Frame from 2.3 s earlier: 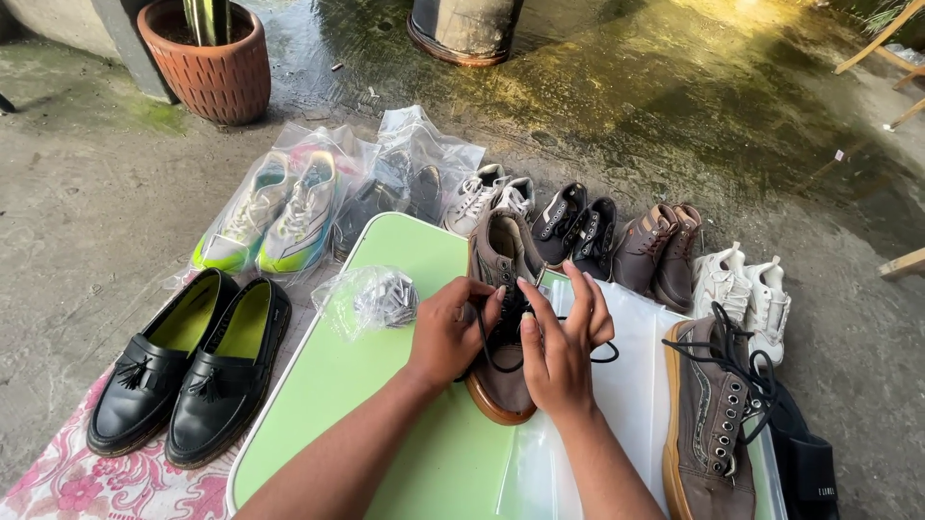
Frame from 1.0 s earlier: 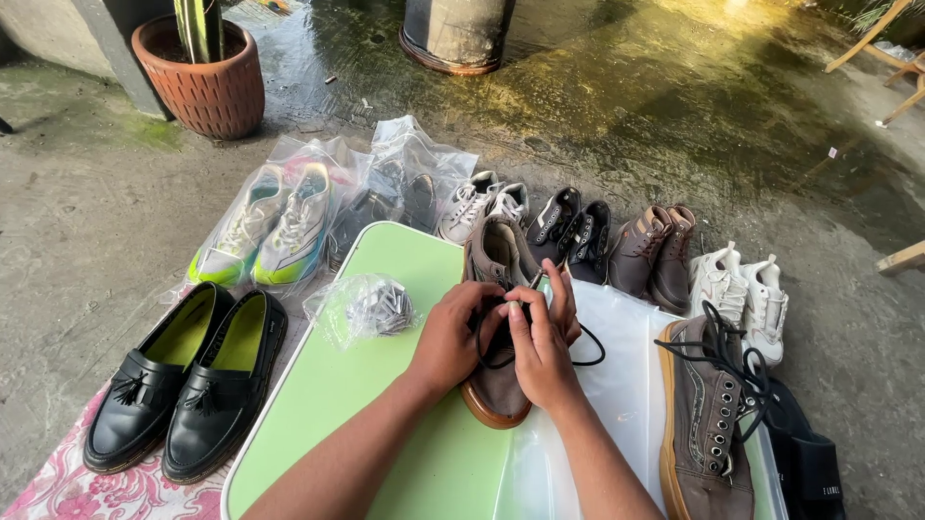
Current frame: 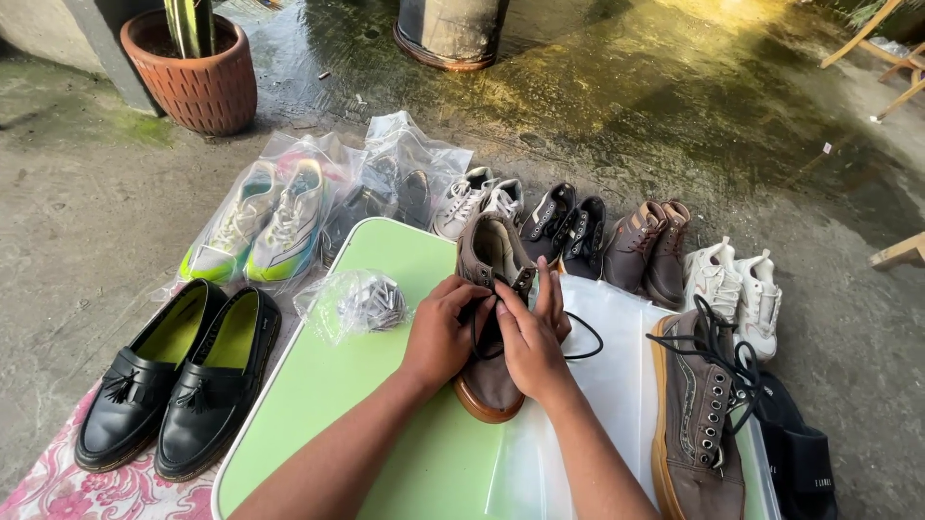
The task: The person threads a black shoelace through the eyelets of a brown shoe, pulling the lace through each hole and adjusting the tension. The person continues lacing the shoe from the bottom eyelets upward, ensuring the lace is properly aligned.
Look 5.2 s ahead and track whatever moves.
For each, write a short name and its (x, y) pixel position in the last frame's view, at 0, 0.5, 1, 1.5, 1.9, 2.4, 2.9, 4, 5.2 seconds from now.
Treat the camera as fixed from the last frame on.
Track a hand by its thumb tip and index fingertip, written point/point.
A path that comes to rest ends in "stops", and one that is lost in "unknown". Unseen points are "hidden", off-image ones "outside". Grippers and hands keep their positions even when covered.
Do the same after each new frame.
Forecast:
black shoelace: (490, 318) (492, 315) (492, 315) (490, 314) (490, 314) (493, 319) (492, 319) (504, 317) (524, 315)
left hand: (491, 298)/(488, 296) (489, 295)/(485, 291) (491, 291)/(484, 295) (491, 293)/(486, 295) (491, 298)/(489, 295) (490, 296)/(488, 295) (492, 293)/(487, 293) (492, 294)/(490, 288) (503, 317)/(515, 313)
right hand: (503, 309)/(494, 285) (505, 305)/(500, 290) (501, 308)/(499, 301) (502, 303)/(503, 281) (502, 304)/(501, 280) (509, 304)/(502, 286) (510, 300)/(502, 299) (533, 306)/(530, 310) (511, 322)/(522, 321)

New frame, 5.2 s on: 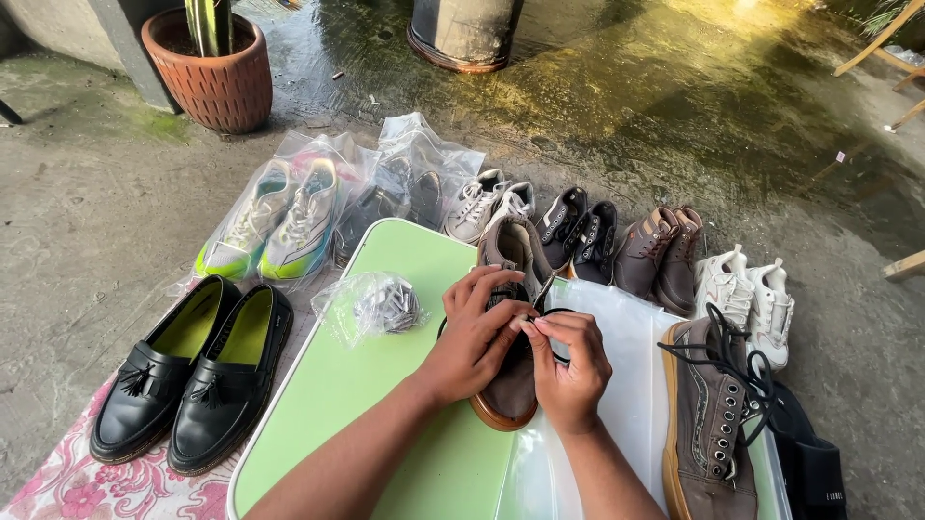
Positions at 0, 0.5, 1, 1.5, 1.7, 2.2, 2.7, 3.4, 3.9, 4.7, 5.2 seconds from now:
left hand: (520, 320)/(531, 317) (521, 323)/(530, 316) (533, 336)/(529, 322) (529, 333)/(516, 338) (526, 328)/(515, 331) (527, 330)/(516, 332) (503, 307)/(495, 316) (522, 325)/(525, 320) (518, 320)/(515, 321) (515, 320)/(511, 323) (525, 325)/(515, 327)
right hand: (527, 326)/(539, 326) (538, 328)/(555, 311) (590, 335)/(580, 330) (552, 328)/(553, 326) (569, 331)/(567, 330) (554, 333)/(554, 330) (575, 324)/(577, 323) (539, 322)/(541, 329) (560, 324)/(555, 329) (555, 323)/(565, 296) (584, 314)/(590, 297)

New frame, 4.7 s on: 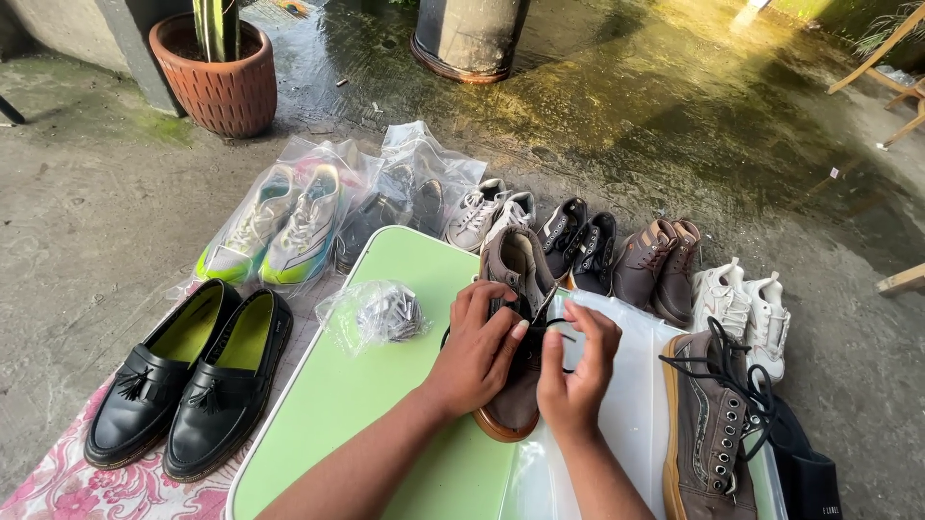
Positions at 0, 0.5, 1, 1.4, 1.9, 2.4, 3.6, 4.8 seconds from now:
left hand: (519, 328)/(514, 331) (528, 333)/(518, 335) (499, 308)/(492, 313) (519, 328)/(513, 329) (517, 324)/(511, 326) (529, 328)/(514, 332) (528, 331)/(516, 334) (526, 321)/(511, 331)
right hand: (558, 332)/(569, 305) (587, 324)/(593, 307) (579, 332)/(566, 348) (542, 333)/(542, 340) (537, 332)/(531, 331) (539, 326)/(532, 337) (550, 328)/(551, 337) (542, 322)/(542, 330)

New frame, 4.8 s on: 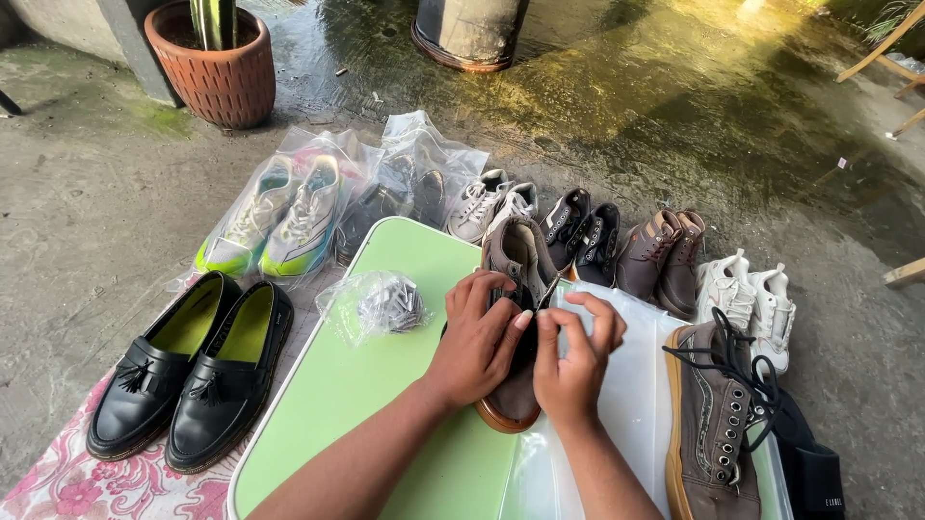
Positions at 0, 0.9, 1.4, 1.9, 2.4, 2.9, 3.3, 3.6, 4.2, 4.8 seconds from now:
left hand: (527, 315)/(512, 325) (527, 314)/(520, 318) stops

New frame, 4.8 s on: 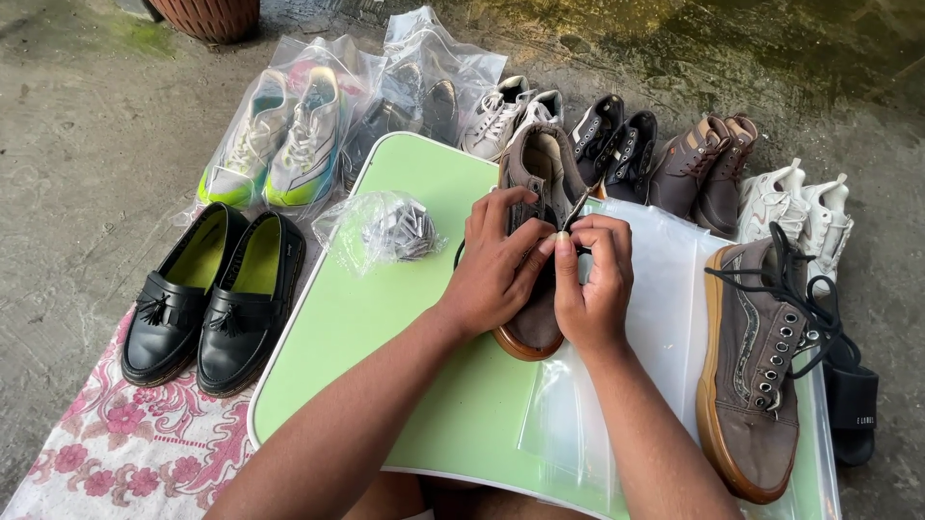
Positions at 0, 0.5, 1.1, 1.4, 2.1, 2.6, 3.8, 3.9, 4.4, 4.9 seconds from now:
left hand: (551, 241)/(547, 240) (553, 241)/(548, 239) (553, 243)/(549, 238) (560, 247)/(567, 234) (563, 252)/(557, 245) (562, 250)/(556, 248) (559, 246)/(559, 236) (562, 249)/(561, 235) (556, 244)/(549, 238) (558, 242)/(551, 235)
right hand: (564, 234)/(569, 248) (570, 236)/(569, 246) (567, 238)/(571, 244) (583, 239)/(580, 253) (579, 234)/(579, 245) (584, 235)/(580, 249) (577, 234)/(580, 242) (575, 238)/(576, 247) (597, 237)/(608, 227) (625, 253)/(615, 261)

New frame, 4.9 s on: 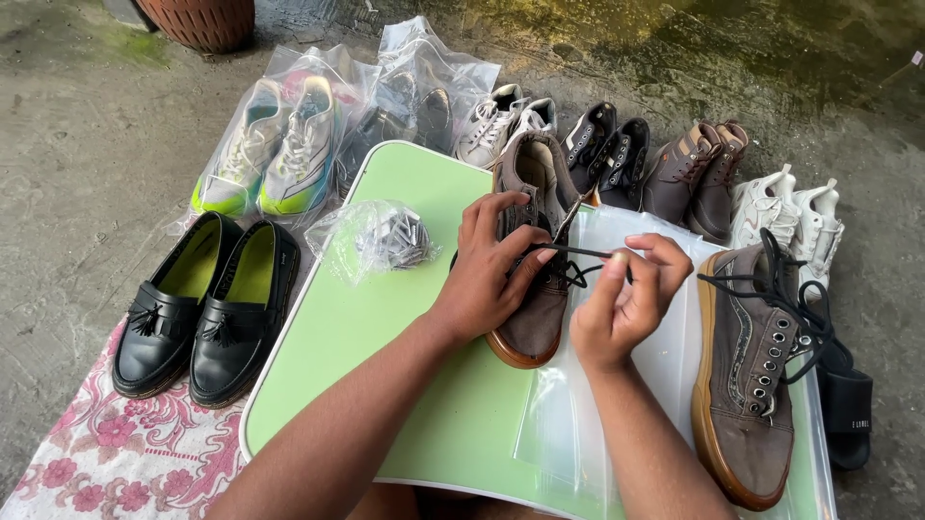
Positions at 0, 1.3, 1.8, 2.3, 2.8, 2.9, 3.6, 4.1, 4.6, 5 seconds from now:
black shoelace: (569, 254) (578, 250) (568, 241) (561, 251) (554, 244) (555, 245) (560, 244) (553, 242) (567, 255) (558, 252)
right hand: (617, 260)/(608, 267) (643, 247)/(636, 252) (562, 244)/(571, 216) (583, 248)/(577, 257) (554, 246)/(551, 247) (561, 245)/(561, 258) (560, 244)/(562, 256) (557, 242)/(555, 246) (595, 248)/(590, 256) (554, 245)/(561, 264)

